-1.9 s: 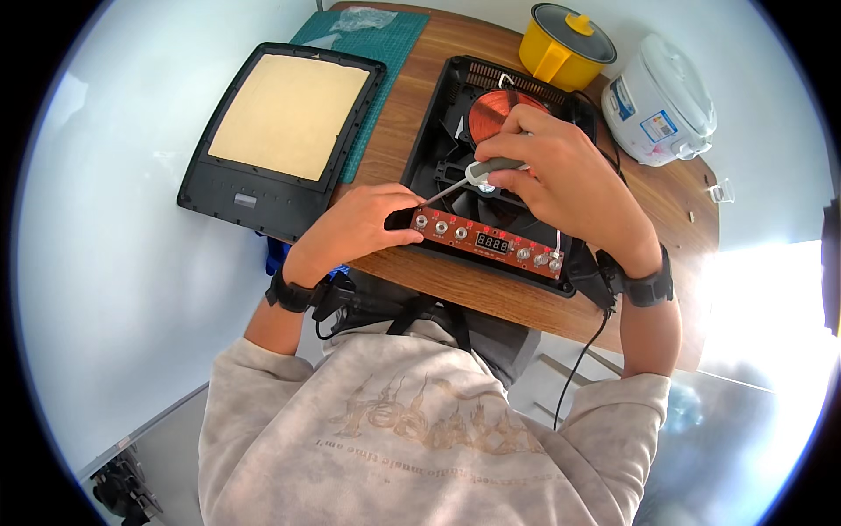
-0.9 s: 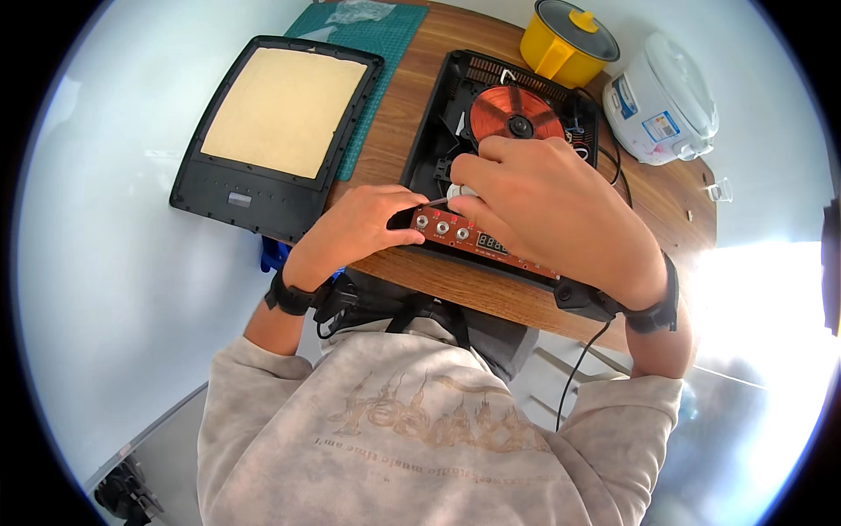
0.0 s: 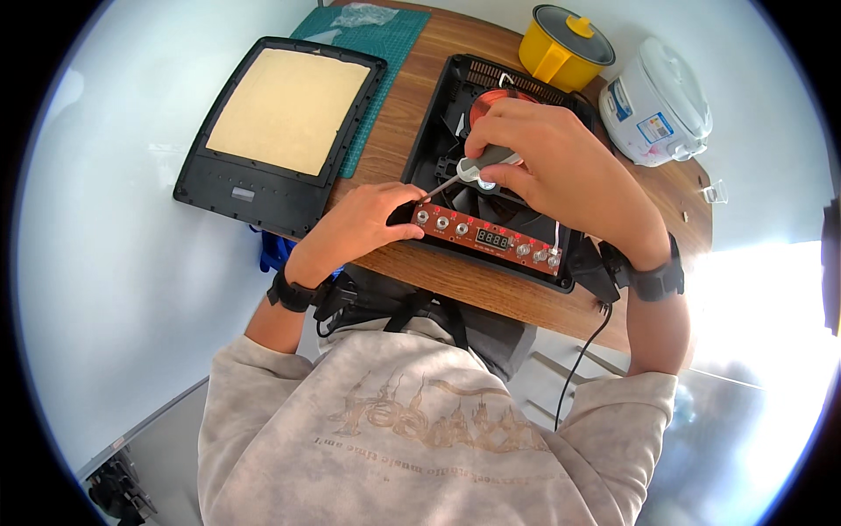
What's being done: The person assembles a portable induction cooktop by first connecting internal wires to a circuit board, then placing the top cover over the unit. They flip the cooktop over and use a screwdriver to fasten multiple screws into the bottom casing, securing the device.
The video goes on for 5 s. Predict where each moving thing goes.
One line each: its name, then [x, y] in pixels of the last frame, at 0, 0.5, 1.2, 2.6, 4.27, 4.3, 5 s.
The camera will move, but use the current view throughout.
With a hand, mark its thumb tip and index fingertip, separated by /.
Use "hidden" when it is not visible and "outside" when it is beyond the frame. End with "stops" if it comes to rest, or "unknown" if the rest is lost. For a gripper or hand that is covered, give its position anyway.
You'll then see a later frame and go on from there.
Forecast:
gray and white screwdriver: [470, 167] [472, 167] [465, 170] [594, 213] [615, 245] stops
right hand: [489, 174]/[483, 150] [492, 173]/[482, 153] [501, 172]/[477, 155] [603, 201]/[607, 202] [591, 266]/[593, 251] [591, 266]/[593, 251] [584, 274]/[586, 253]

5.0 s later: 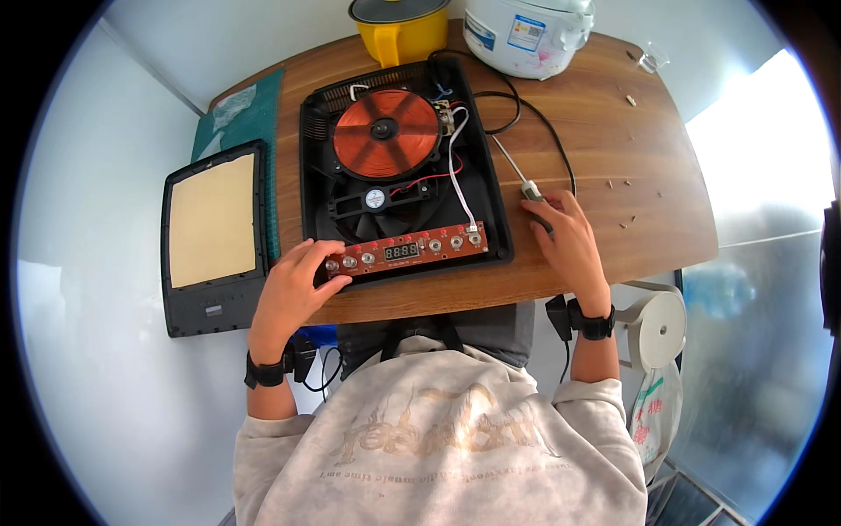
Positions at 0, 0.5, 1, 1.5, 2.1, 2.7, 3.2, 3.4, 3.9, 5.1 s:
gray and white screwdriver: [531, 191] [513, 196] [517, 190] [521, 204] stops
cooktop top cover: [214, 239] [214, 239] [214, 239] [216, 245] [189, 243] [141, 234] [326, 184] [344, 187] [374, 176] [394, 174]
left hand: [342, 280]/[335, 250] [240, 275]/[237, 267] [183, 337]/[180, 339] [193, 314]/[202, 302] [166, 312]/[162, 306] [134, 308]/[122, 295] [323, 283]/[322, 276] [377, 287]/[389, 275] [368, 314]/[350, 244] [304, 257]/[299, 225]
right hand: [539, 225]/[530, 204] [542, 245]/[526, 212] [539, 247]/[527, 206] [547, 250]/[542, 208] [566, 257]/[565, 215] [526, 240]/[522, 191] [429, 93]/[431, 111] [448, 135]/[448, 124] [463, 139]/[463, 120] [491, 153]/[482, 131]

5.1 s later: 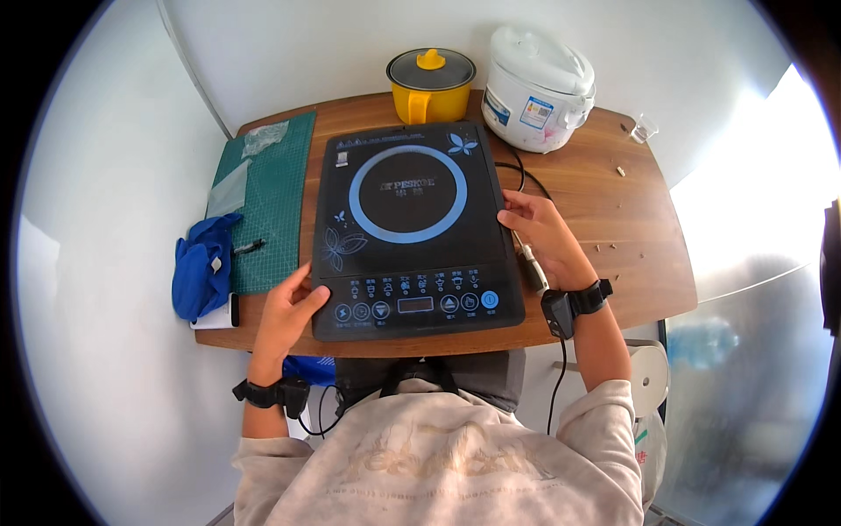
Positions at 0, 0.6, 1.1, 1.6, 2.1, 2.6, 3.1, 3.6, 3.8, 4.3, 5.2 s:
cooktop top cover: [413, 226] [416, 223] [411, 240] [409, 249] [410, 253] [409, 251] [385, 244] [332, 209] [274, 174] [237, 142] hidden
black cooktop base: [414, 237] [417, 230] [411, 246] [409, 254] [410, 258] [409, 256] [393, 251] [344, 218] [299, 203] [292, 208] [319, 222]
left hand: [325, 290]/[320, 261] [339, 287]/[330, 259] [330, 307]/[322, 282] [326, 307]/[320, 285] [329, 316]/[315, 281] [324, 309]/[314, 271] [401, 357]/[399, 320] [308, 326]/[270, 292] [260, 304]/[230, 285] [189, 305]/[175, 268] [181, 268]/[197, 246]
right hand: [499, 216]/[491, 195] [495, 213]/[487, 198] [493, 236]/[489, 217] [495, 242]/[494, 220] [494, 248]/[495, 224] [492, 239]/[488, 241] [453, 219]/[458, 216] [386, 236]/[368, 202] [416, 220]/[400, 193] [402, 189]/[414, 151] [398, 189]/[405, 162]

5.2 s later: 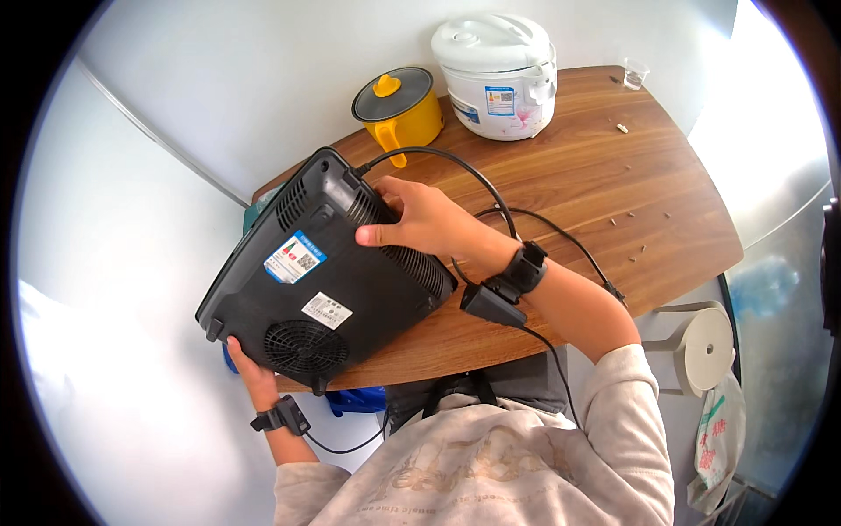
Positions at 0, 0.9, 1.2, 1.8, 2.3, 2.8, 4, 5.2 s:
black cooktop base: [322, 276] [342, 304] [341, 305] [383, 307] [384, 305] [389, 313] [397, 305] [394, 307]
black power cord with plug: [510, 210] [510, 210] [510, 210] [510, 210] [510, 210] [535, 249] [515, 245] [534, 253]
left hand: [224, 337]/[236, 315] [251, 327]/[281, 316] [262, 323]/[286, 318] [282, 315]/[293, 317] [304, 287]/[289, 272] [325, 278]/[322, 253] [443, 230]/[443, 207] [455, 223]/[448, 199]
right hand: [357, 240]/[372, 205] [372, 239]/[391, 251] [372, 236]/[393, 243] [434, 240]/[446, 245] [444, 249]/[467, 255] [484, 218]/[478, 207] [473, 227]/[478, 237] [519, 213]/[524, 209]

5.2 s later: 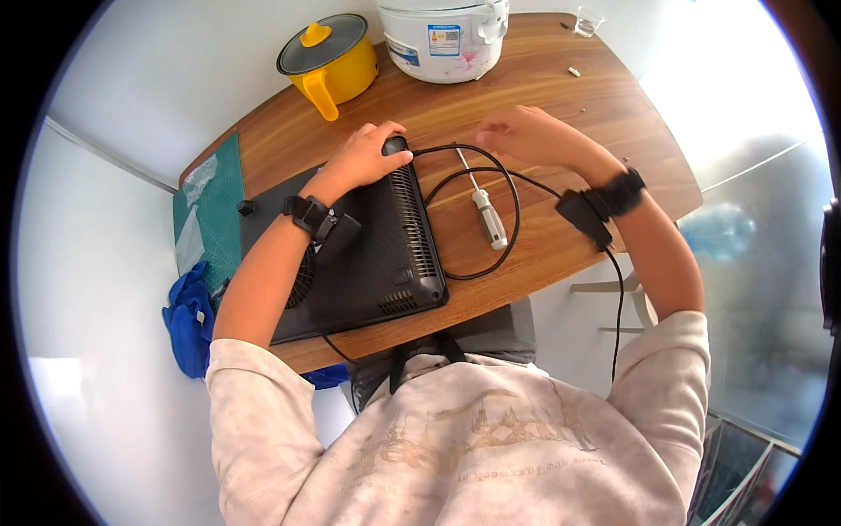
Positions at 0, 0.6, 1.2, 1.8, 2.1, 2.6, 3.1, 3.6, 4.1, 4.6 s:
black cooktop base: [348, 250] [337, 247] [344, 237] [359, 255] stops
black power cord with plug: [502, 170] [502, 170] [502, 170] [502, 170] [502, 170] [473, 127] [462, 114] [455, 135] [459, 159] [419, 126]
left hand: [408, 156]/[399, 134] [298, 189]/[288, 180] [286, 198]/[274, 197] [285, 246]/[274, 247] [282, 273]/[269, 267] [281, 270]/[271, 263] [280, 273]/[270, 268] [280, 270]/[272, 266] [279, 269]/[274, 264] [311, 313]/[284, 286]
right hand: [476, 138]/[479, 137] [443, 315]/[441, 321] [461, 252]/[451, 255] [506, 203]/[502, 192] [468, 302]/[463, 275] [560, 152]/[556, 141] [563, 129]/[564, 125] [496, 210]/[502, 214] [448, 266]/[458, 250] [425, 215]/[434, 203]

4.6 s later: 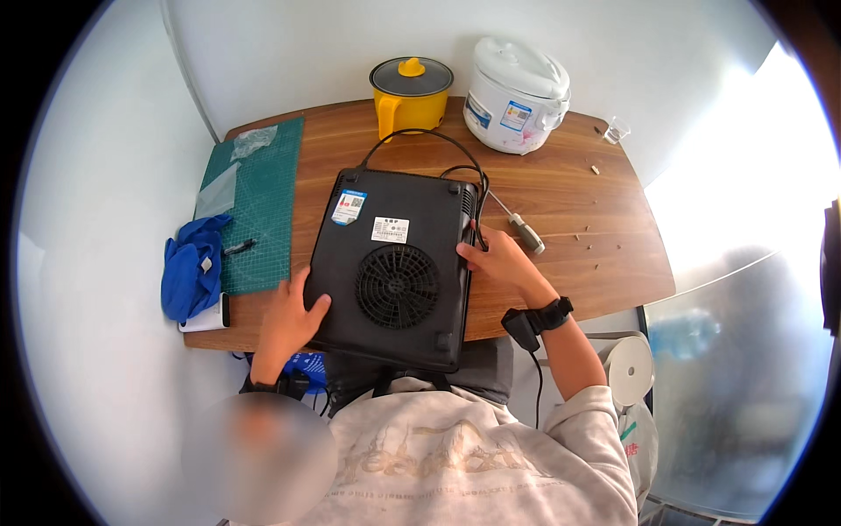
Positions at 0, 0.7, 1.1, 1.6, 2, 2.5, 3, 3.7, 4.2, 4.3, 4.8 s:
black cooktop base: [393, 263] [394, 248] [388, 233] stops
black power cord with plug: [481, 174] [450, 148] [452, 140] [456, 147] stops
small metal screw: hidden [578, 238] [578, 238] [578, 238] [578, 238] [565, 238] [482, 306] [473, 303] stops
left hand: [326, 300]/[305, 268] [359, 355]/[326, 281] [344, 333]/[318, 262] [329, 332]/[315, 267] [308, 310]/[307, 262] [435, 285]/[446, 261] [446, 308]/[462, 274] unknown
right hand: [458, 246]/[464, 241] [449, 212]/[452, 195] [444, 204]/[456, 191] [504, 264]/[508, 236] [582, 247]/[585, 238] [569, 240]/[570, 240] [488, 303]/[487, 305] [476, 309]/[478, 306] [475, 306]/[485, 299] stops

